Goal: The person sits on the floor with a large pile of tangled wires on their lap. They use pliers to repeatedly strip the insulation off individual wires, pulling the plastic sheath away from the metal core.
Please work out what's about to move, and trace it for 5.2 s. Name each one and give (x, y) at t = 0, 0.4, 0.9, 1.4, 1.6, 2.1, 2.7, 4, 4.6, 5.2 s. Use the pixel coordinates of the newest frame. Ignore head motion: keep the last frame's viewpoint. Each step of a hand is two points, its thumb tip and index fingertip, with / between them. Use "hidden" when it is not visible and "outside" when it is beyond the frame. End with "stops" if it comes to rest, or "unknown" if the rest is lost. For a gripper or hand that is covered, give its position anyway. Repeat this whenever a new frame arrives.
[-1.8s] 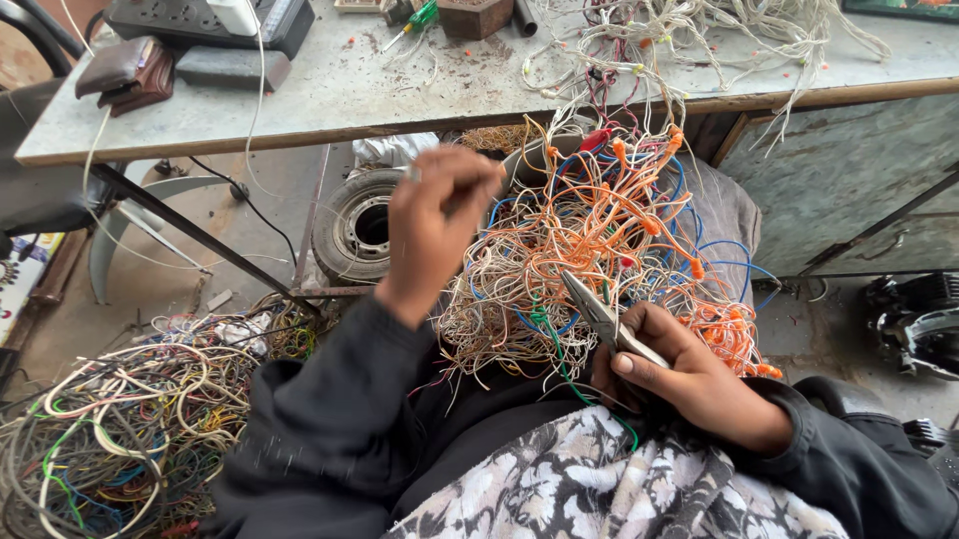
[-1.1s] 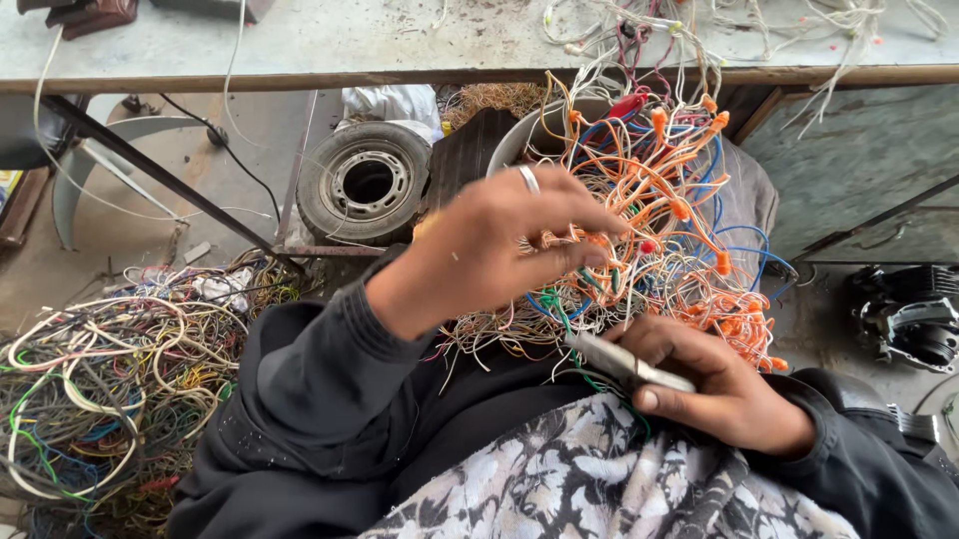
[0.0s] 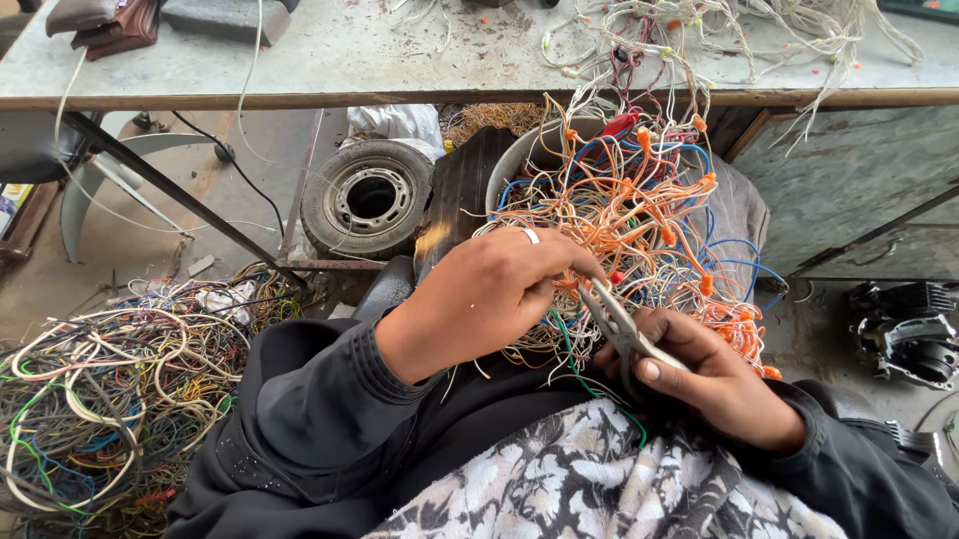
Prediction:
metal needle-nose pliers: (628, 340) (617, 338) (623, 321) (621, 327) (607, 329) (609, 333) (603, 334) (593, 337) (623, 329) (607, 370)
left hand: (552, 286)/(592, 271) (578, 311)/(607, 275) (575, 288)/(589, 261) (572, 285)/(578, 268) (558, 268)/(576, 246) (562, 271)/(561, 253) (554, 348)/(594, 328) (568, 371)/(608, 347) (512, 176)/(515, 162) (569, 183)/(582, 161)
right hand: (648, 364)/(630, 353) (639, 372)/(621, 360) (640, 346)/(619, 336) (643, 350)/(613, 344) (629, 351)/(607, 351) (634, 357)/(606, 353) (626, 359)/(597, 355) (595, 374)/(568, 348) (624, 367)/(597, 364) (606, 409)/(627, 393)

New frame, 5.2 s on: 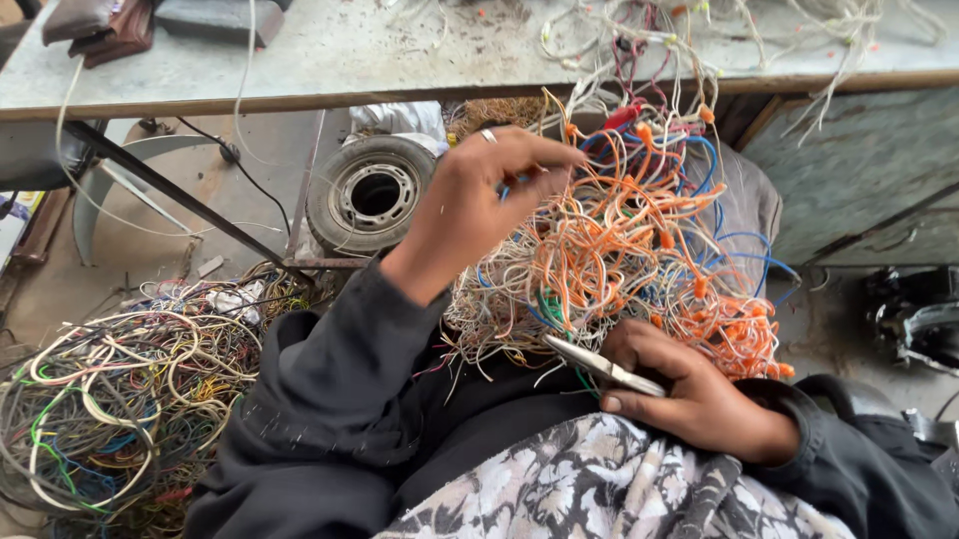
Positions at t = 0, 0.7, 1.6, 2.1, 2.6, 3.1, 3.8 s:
metal needle-nose pliers: (607, 370) (594, 408) (628, 346) (669, 316) (655, 323) (647, 322) (647, 318)
tangle of orange, white and blue wires: (617, 244) (640, 249) (624, 248) (606, 231) stops
short white wire with red cap: hidden hidden (554, 254) (616, 303) (634, 325) (630, 334) (603, 309)
left hand: (563, 182)/(575, 159) (586, 297)/(587, 291) (547, 247)/(558, 224) (597, 303)/(599, 280) (620, 322)/(613, 308) (617, 331)/(607, 319) (595, 302)/(597, 281)
right hand: (607, 409)/(627, 393) (613, 440)/(619, 424) (645, 373)/(608, 358) (667, 350)/(652, 347) (653, 358)/(644, 343) (653, 360)/(638, 347) (655, 354)/(627, 341)

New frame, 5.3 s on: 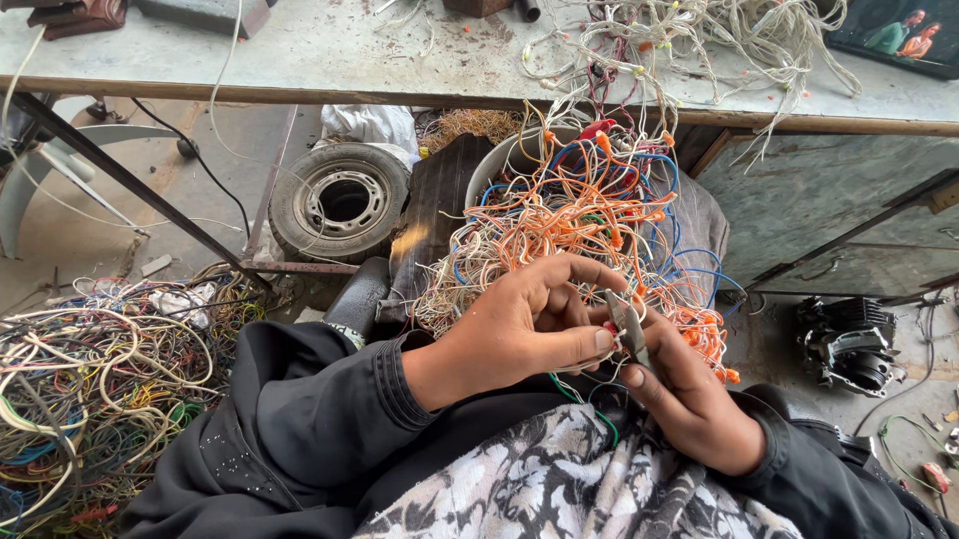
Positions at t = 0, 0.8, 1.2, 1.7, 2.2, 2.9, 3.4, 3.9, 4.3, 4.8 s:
metal needle-nose pliers: (632, 332) (634, 336) (632, 324) (624, 336) (617, 337) (623, 344) (606, 337) (605, 342) (596, 368) (582, 375)
tangle of orange, white and blue wires: (581, 237) (581, 237) (581, 237) (581, 237) (581, 237) (581, 237) (581, 237) (581, 237) (581, 237) (628, 261)
short white wire with red cap: (611, 332) (610, 333) (596, 285) (581, 261) (589, 274) (599, 311) (589, 299) hidden hidden hidden
left hand: (602, 340)/(617, 286) (603, 346)/(622, 281) (592, 303)/(609, 269) (580, 276)/(575, 264) (584, 295)/(585, 284) (585, 336)/(616, 328) (587, 308)/(585, 293) (527, 165)/(522, 155) (580, 188)/(586, 173) (601, 246)/(630, 241)
right hand: (626, 373)/(616, 357) (614, 376)/(632, 333) (628, 353)/(628, 332) (638, 363)/(596, 328) (643, 364)/(597, 329) (636, 359)/(609, 350) (608, 368)/(597, 376) (605, 374)/(589, 372) (602, 400)/(578, 380) (600, 407)/(587, 391)

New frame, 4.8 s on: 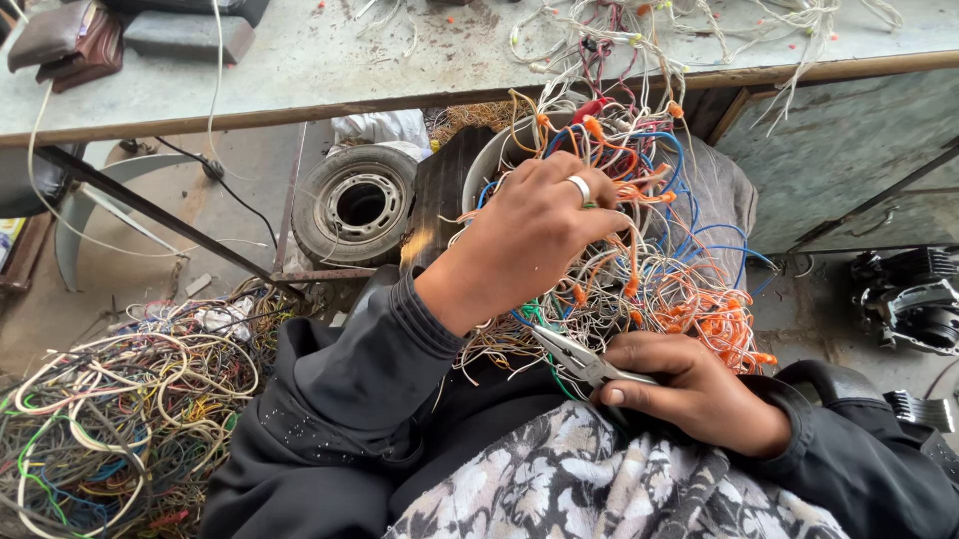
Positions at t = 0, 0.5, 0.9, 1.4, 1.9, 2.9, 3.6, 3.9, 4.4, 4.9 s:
metal needle-nose pliers: (590, 367) (613, 338) (615, 323) (608, 322) (606, 328) (604, 337) (611, 335) (610, 339) (619, 314) (629, 322)
tangle of orange, white and blue wires: (622, 247) (622, 251) (631, 250) (620, 247) (608, 246) (605, 249) (596, 248) stops
left hand: (591, 234)/(622, 225) (584, 210)/(594, 198) (582, 237)/(595, 212) (569, 300)/(574, 280) (575, 330)/(586, 312) (553, 356)/(594, 346) (563, 368)/(601, 354) (571, 378)/(606, 364) (498, 230)/(502, 223) (510, 176)/(521, 153)
right hand: (610, 399)/(597, 383) (639, 358)/(612, 355) (639, 336)/(601, 328) (618, 347)/(592, 326) (624, 354)/(589, 334) (625, 359)/(583, 325) (623, 361)/(601, 354) (600, 393)/(584, 347) (607, 347)/(607, 363) (623, 353)/(593, 334)

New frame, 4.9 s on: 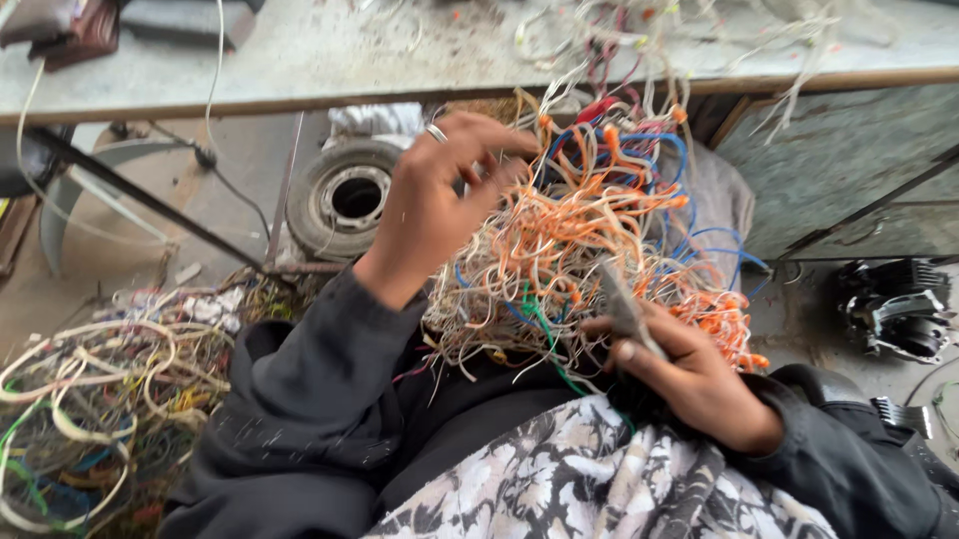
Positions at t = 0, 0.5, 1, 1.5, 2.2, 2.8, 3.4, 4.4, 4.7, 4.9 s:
metal needle-nose pliers: (629, 322) (639, 308) (630, 311) (602, 333) (579, 326) (582, 325) (585, 325) (599, 330) (599, 351) (608, 371)
tangle of orange, white and blue wires: (592, 252) (598, 244) (599, 245) (614, 251) (622, 249) (608, 247) (601, 251) (611, 259) (611, 259) (604, 227)
left hand: (515, 173)/(528, 150) (554, 298)/(566, 286) (547, 288)/(559, 283) (568, 261)/(581, 235) (546, 352)/(582, 340) (546, 344)/(581, 330) (552, 358)/(583, 344) (520, 147)/(528, 130) (578, 213)/(603, 191) (657, 338)/(656, 327)
right hand: (623, 353)/(593, 333) (638, 332)/(596, 309) (624, 337)/(583, 315) (599, 361)/(561, 337) (582, 363)/(551, 335) (586, 361)/(560, 318) (588, 366)/(557, 335) (584, 381)/(577, 345) (582, 403)/(586, 388) (583, 391)/(567, 380)

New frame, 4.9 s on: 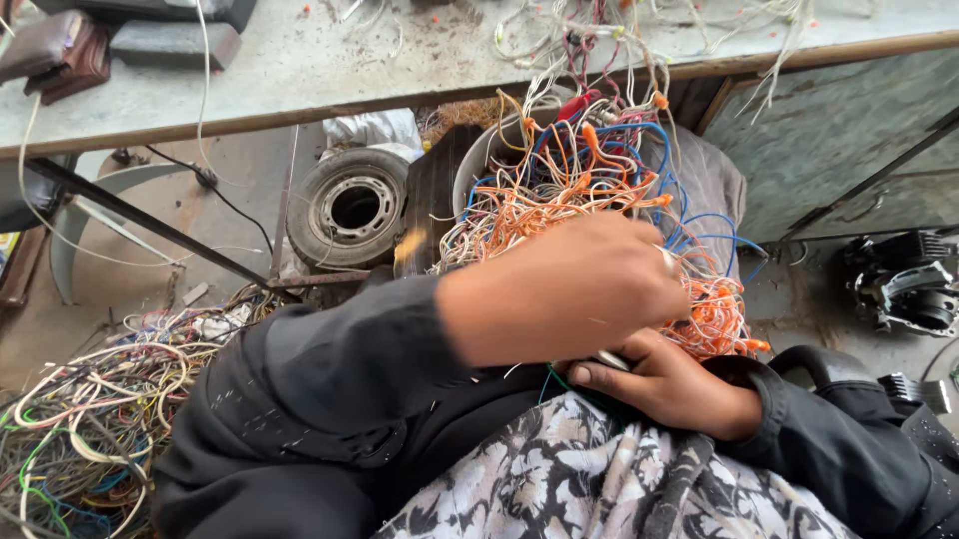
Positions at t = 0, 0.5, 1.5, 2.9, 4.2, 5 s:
metal needle-nose pliers: (607, 359) (609, 332) (593, 318) (595, 341) (583, 381) (606, 341)
tangle of orange, white and blue wires: (592, 217) (653, 231) (583, 230) (574, 239) (609, 257) (634, 254)
left hand: (648, 324)/(647, 313) (654, 237)/(696, 210) (549, 352)/(578, 328) (553, 388)/(586, 364) (681, 224)/(691, 211) (691, 160)/(707, 124)
right hand: (582, 380)/(567, 370) (619, 363)/(603, 362) (600, 353)/(579, 311) (580, 400)/(558, 357) (576, 413)/(550, 385) (605, 369)/(567, 351)

